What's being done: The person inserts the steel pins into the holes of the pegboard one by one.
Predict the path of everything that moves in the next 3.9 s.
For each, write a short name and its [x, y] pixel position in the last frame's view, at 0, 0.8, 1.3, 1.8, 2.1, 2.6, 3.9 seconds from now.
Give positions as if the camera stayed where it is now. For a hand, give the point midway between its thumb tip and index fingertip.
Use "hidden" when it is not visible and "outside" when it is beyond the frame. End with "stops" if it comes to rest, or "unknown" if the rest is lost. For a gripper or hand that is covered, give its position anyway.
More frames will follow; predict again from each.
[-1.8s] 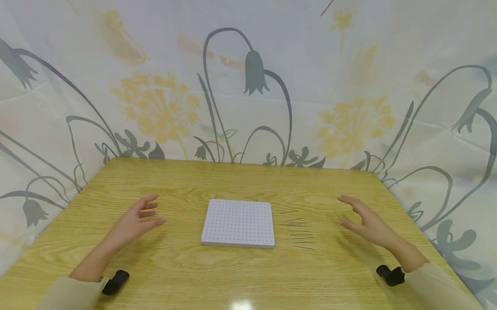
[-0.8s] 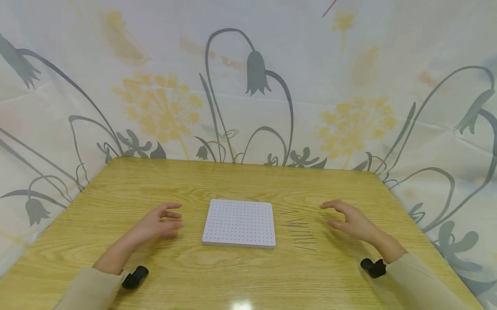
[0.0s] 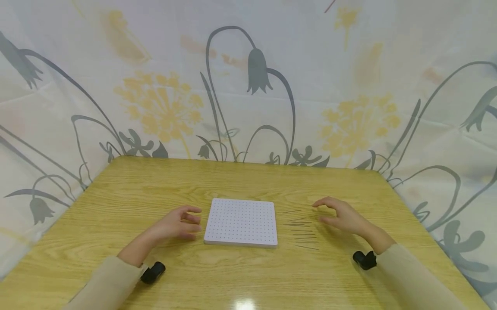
left hand: [205, 218] [214, 221] stops
right hand: [317, 212] [305, 209] [297, 210] [292, 211] [291, 212] [291, 212] [289, 205]

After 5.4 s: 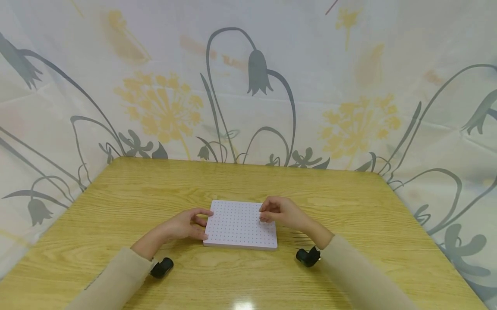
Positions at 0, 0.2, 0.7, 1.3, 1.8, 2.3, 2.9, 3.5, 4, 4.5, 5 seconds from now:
right hand: [263, 215] [260, 216] [257, 217] [258, 219] [259, 220] [258, 221] [270, 221] [287, 222] [295, 221] stops

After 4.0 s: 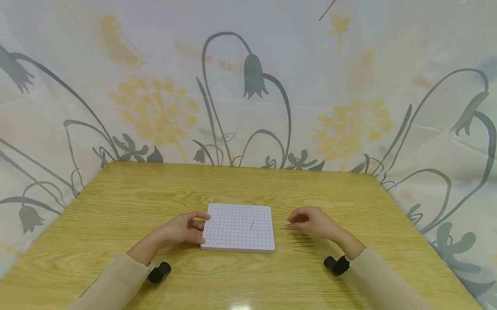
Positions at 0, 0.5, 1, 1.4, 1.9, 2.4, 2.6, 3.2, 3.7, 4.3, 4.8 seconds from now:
thin steel pin: [293, 224] [293, 224] [293, 224] [292, 225] [291, 223] [289, 216] [286, 215] [274, 219] [265, 222] [256, 225] [255, 225]
right hand: [292, 223] [295, 221] [294, 222] [293, 224] [293, 223] [291, 216] [289, 215] [277, 217] [269, 221] [260, 224] [258, 225]

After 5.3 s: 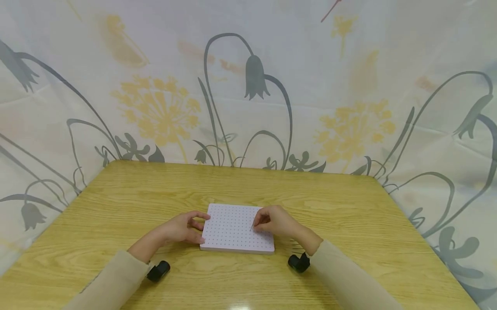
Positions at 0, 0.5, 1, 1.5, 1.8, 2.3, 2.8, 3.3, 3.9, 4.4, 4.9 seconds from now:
thin steel pin: hidden hidden hidden [296, 228] [296, 228] [296, 228] [295, 228] [294, 225] [287, 221] [277, 222] [265, 226]
right hand: [256, 228] [262, 229] [279, 228] [292, 226] [297, 224] [296, 227] [296, 227] [296, 224] [290, 219] [281, 219] [270, 222]

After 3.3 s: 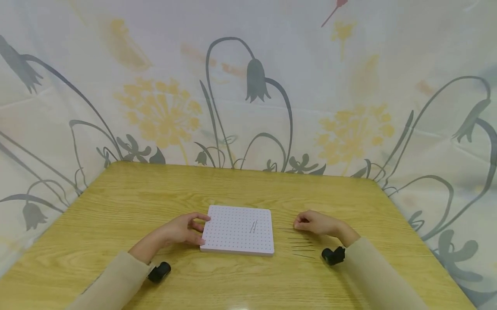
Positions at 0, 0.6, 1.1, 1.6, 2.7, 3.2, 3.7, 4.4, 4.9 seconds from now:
thin steel pin: [294, 227] [287, 223] [277, 224] [265, 227] [258, 228] stops
right hand: [296, 226] [290, 221] [281, 220] [270, 224] [260, 225] [261, 229] [264, 229] [282, 228] [291, 226]

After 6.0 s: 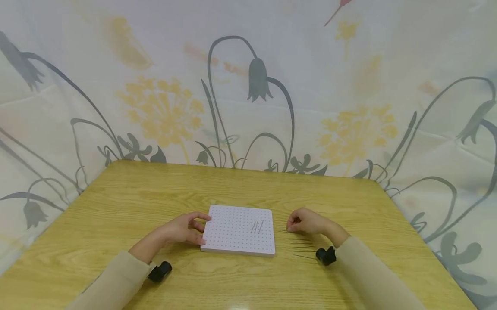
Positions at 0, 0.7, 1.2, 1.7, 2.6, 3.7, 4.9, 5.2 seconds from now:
thin steel pin: [289, 230] [286, 222] [272, 223] [264, 228] stops
right hand: [290, 228] [289, 220] [275, 220] [268, 226] [266, 230] [292, 229] [293, 231] [293, 227]

